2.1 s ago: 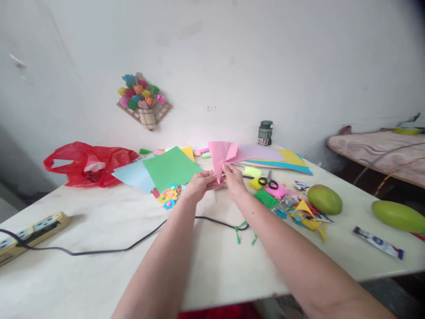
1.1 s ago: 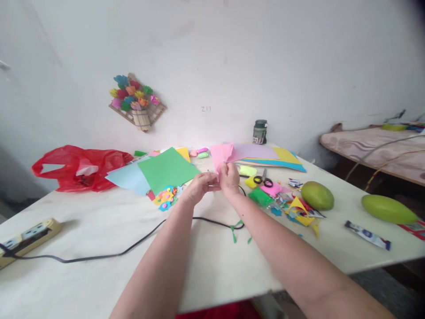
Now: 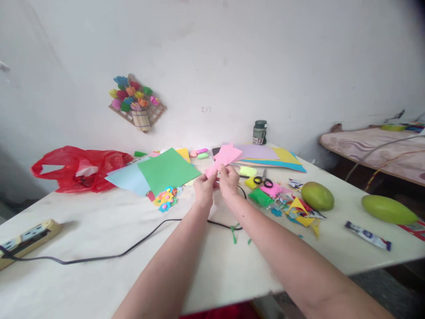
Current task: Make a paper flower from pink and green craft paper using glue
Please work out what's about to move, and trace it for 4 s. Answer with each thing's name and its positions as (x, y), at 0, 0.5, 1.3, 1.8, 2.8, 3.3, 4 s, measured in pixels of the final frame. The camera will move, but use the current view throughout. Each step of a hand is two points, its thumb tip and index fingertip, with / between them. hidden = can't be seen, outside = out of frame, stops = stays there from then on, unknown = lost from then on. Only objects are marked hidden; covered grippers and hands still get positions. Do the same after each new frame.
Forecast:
pink paper piece: (225, 157) (223, 158) (227, 155) (220, 157) (207, 176) (208, 187) (210, 192)
left hand: (219, 171)/(216, 177) (214, 172)/(212, 175) (214, 172)/(213, 177) (199, 166)/(202, 174) (189, 161)/(193, 166) (205, 167)/(194, 161) (209, 168)/(201, 161)
right hand: (222, 165)/(222, 173) (218, 166)/(219, 173) (215, 167)/(219, 174) (215, 169)/(217, 175) (210, 175)/(220, 180) (205, 181)/(217, 185) (203, 183)/(213, 188)

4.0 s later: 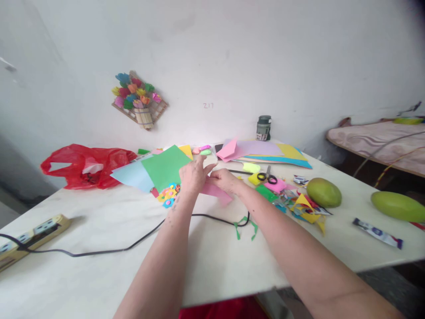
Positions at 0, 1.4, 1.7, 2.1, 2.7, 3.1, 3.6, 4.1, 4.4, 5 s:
pink paper piece: (213, 189) (213, 192) (199, 185) (200, 184) (209, 188) (209, 161) (212, 159) (213, 158) (212, 158) (202, 164)
left hand: (212, 164)/(204, 158) (211, 165)/(203, 162) (195, 160)/(186, 159) (192, 159)/(185, 160) (206, 162)/(198, 160) (184, 155)/(189, 161) (198, 164)/(198, 170) (200, 166)/(201, 170) (203, 163)/(200, 176) (203, 162)/(210, 161)
right hand: (206, 180)/(216, 185) (205, 185)/(216, 187) (209, 191)/(218, 191) (212, 191)/(219, 191) (209, 186)/(212, 187) (214, 168)/(215, 171) (215, 166)/(216, 168) (217, 167)/(219, 168) (217, 167)/(217, 168) (211, 172)/(211, 176)

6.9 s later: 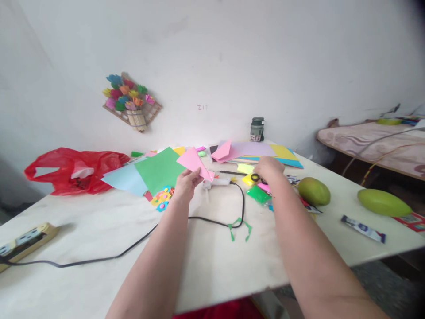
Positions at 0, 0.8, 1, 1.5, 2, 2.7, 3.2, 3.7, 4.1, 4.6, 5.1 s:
pink paper piece: (193, 163) (190, 163) (190, 163) (199, 165) (206, 169) (204, 171) (189, 160) (177, 164) stops
black-handled scissors: (258, 177) (261, 150) (234, 149) (222, 159) (219, 160) (216, 161) (220, 161) (212, 174) (211, 175) stops
left hand: (201, 169)/(198, 170) (199, 169)/(197, 167) (198, 169)/(196, 167) (204, 173)/(203, 167) (203, 167)/(203, 169) (198, 164)/(197, 173) (198, 166)/(197, 171) (190, 165)/(192, 166) (191, 167)/(193, 167) stops
right hand: (257, 170)/(259, 167) (260, 157)/(261, 150) (235, 154)/(234, 149) (215, 166)/(219, 160) (211, 169)/(217, 160) (209, 171)/(213, 160) (212, 163)/(215, 162) (209, 176)/(214, 181) (209, 180)/(214, 184) stops

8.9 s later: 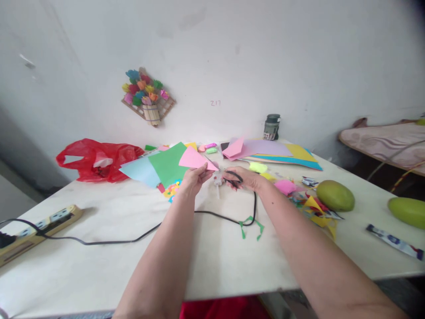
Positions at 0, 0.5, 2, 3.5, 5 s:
pink paper piece: (194, 159) (193, 159) (195, 159) (194, 159) (202, 179)
right hand: (220, 175)/(227, 181) (220, 176)/(227, 181) (220, 173)/(224, 181) (218, 176)/(226, 180) (227, 177)/(227, 168)

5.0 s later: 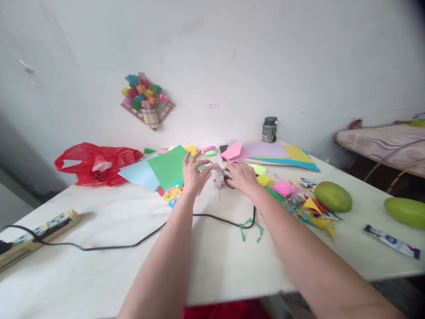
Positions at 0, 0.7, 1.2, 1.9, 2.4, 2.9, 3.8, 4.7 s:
pink paper piece: (201, 182) (201, 186) (201, 186) (206, 177) (213, 175) (209, 170) (208, 169) (214, 175)
black-handled scissors: (224, 174) (222, 179) (221, 182) (259, 163) (258, 169) (262, 170) stops
left hand: (211, 166)/(210, 165) (209, 172)/(211, 171) (209, 175)/(210, 174) (211, 168)/(211, 168) (217, 170)/(218, 170) (215, 166)/(215, 167) (216, 167)/(216, 168) (218, 170)/(215, 174)
right hand: (227, 179)/(226, 170) (225, 184)/(221, 174) (224, 186)/(220, 176) (254, 165)/(260, 166) (258, 163)/(257, 164) (221, 171)/(219, 170) (222, 170)/(221, 169) (222, 172)/(217, 171)

